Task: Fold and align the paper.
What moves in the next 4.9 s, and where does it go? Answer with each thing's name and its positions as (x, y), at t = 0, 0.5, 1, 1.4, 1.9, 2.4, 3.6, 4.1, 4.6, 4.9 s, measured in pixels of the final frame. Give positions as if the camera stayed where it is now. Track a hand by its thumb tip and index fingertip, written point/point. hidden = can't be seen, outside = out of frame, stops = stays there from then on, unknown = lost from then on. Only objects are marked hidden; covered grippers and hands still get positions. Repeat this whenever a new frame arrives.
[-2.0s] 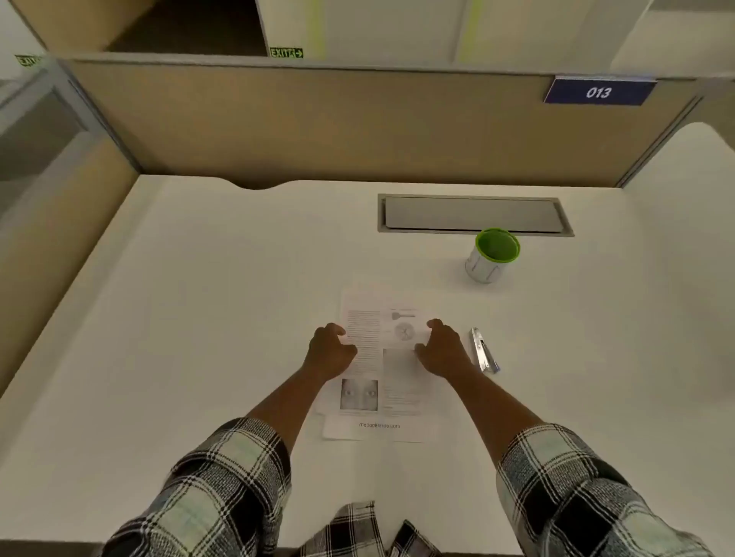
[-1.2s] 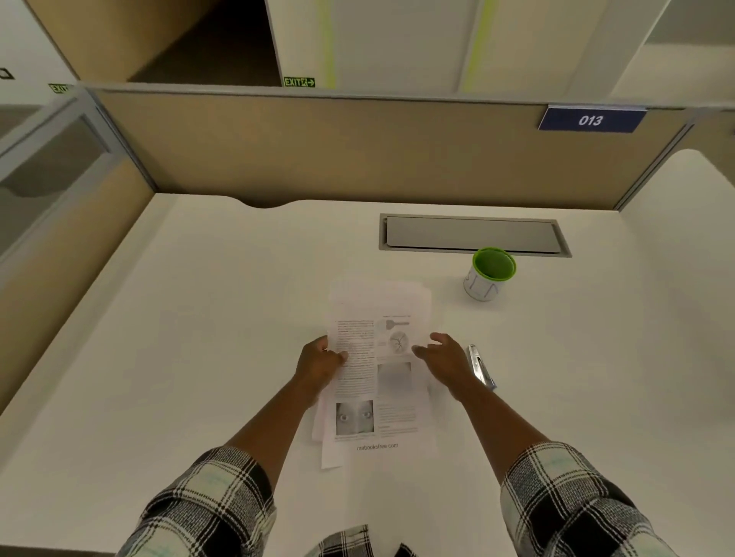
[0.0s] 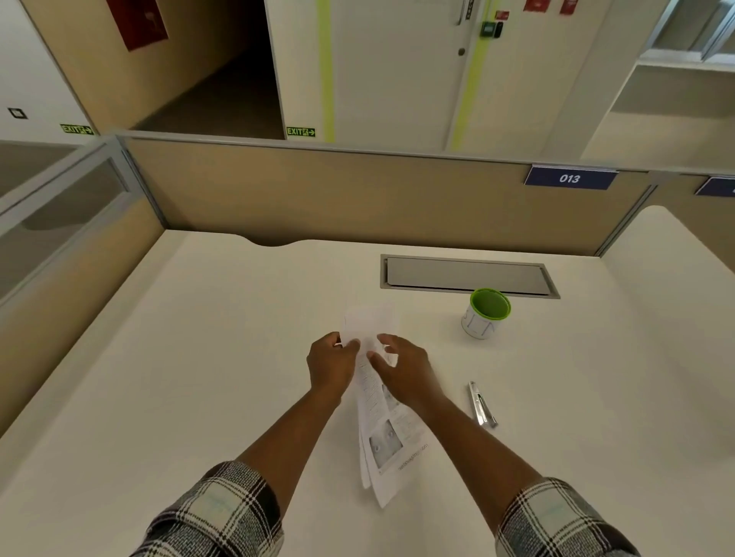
stack of printed papers: (380, 408) (401, 389) (402, 386) (380, 401) (398, 401) (403, 360) (361, 394) (368, 394) (369, 399) (362, 396)
left hand: (356, 340)/(357, 344) (360, 332)/(354, 325) (381, 334)/(367, 325) (354, 332)/(359, 334) (372, 320)/(365, 320) (386, 305)/(370, 278) (391, 335)/(384, 329) (397, 341)/(332, 307) (361, 348)/(354, 336) (361, 351)/(354, 341)
right hand: (369, 351)/(378, 334) (385, 335)/(382, 344) (387, 333)/(378, 340) (351, 360)/(357, 337) (375, 345)/(369, 334) (392, 325)/(386, 315) (396, 348)/(394, 351) (407, 356)/(406, 345) (420, 359)/(415, 353) (435, 373)/(436, 371)

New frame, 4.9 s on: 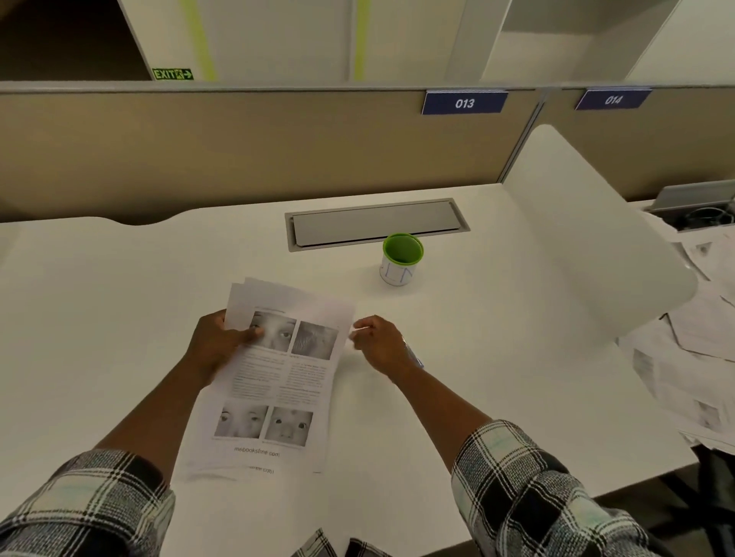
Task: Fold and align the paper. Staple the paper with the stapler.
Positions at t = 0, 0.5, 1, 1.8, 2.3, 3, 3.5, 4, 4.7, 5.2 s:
stack of printed papers: (278, 378) (277, 381) (277, 381) (289, 383) (316, 395) (324, 392) (322, 387) (321, 388) (321, 391) (325, 384)
small silver stapler: (413, 356) (398, 344) (373, 337) (345, 320) (350, 316) (332, 335) stops
left hand: (267, 331)/(259, 321) (270, 332)/(262, 322) (265, 333)/(257, 323) (315, 340)/(312, 304) (310, 311)/(294, 326) (303, 313)/(299, 313) (301, 314)/(296, 309) (302, 316)/(294, 316) stops
right hand: (355, 333)/(356, 330) (400, 349)/(410, 344) (367, 320)/(358, 329) (326, 334)/(341, 329) (337, 316)/(338, 302) (325, 335)/(324, 320) (322, 332)/(322, 316) (322, 336)/(320, 319) stops

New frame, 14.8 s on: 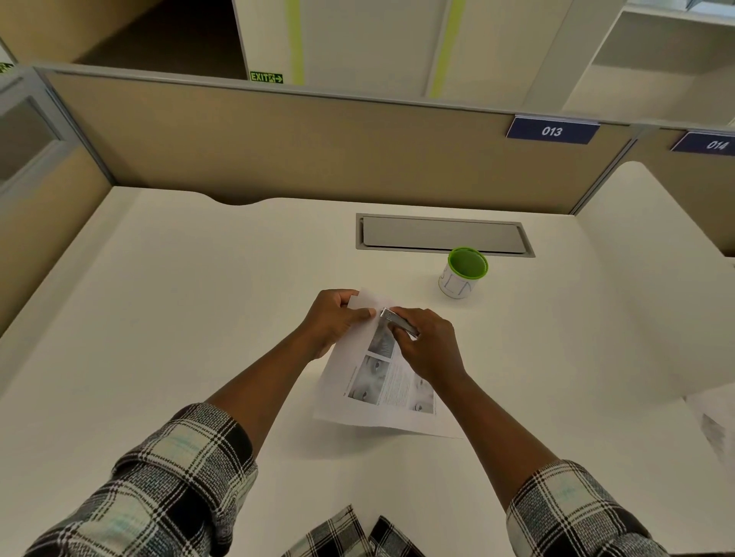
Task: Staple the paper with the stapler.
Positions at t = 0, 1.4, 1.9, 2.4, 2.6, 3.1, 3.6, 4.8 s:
right hand: (393, 326)/(391, 309) (386, 323)/(383, 316) (386, 324)/(383, 322) (389, 326)/(386, 313) (390, 325)/(386, 315) (387, 324)/(388, 328) (387, 321)/(388, 333) (390, 331)/(388, 315)

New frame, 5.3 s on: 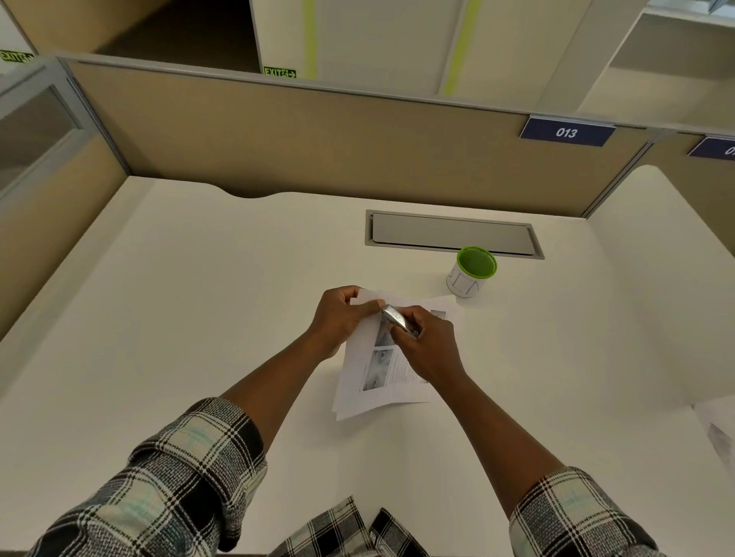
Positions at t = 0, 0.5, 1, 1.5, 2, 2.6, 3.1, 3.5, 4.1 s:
stack of printed papers: (397, 355) (397, 357) (397, 355) (399, 348) (398, 355) (391, 350) (389, 357) (385, 366) (383, 367)

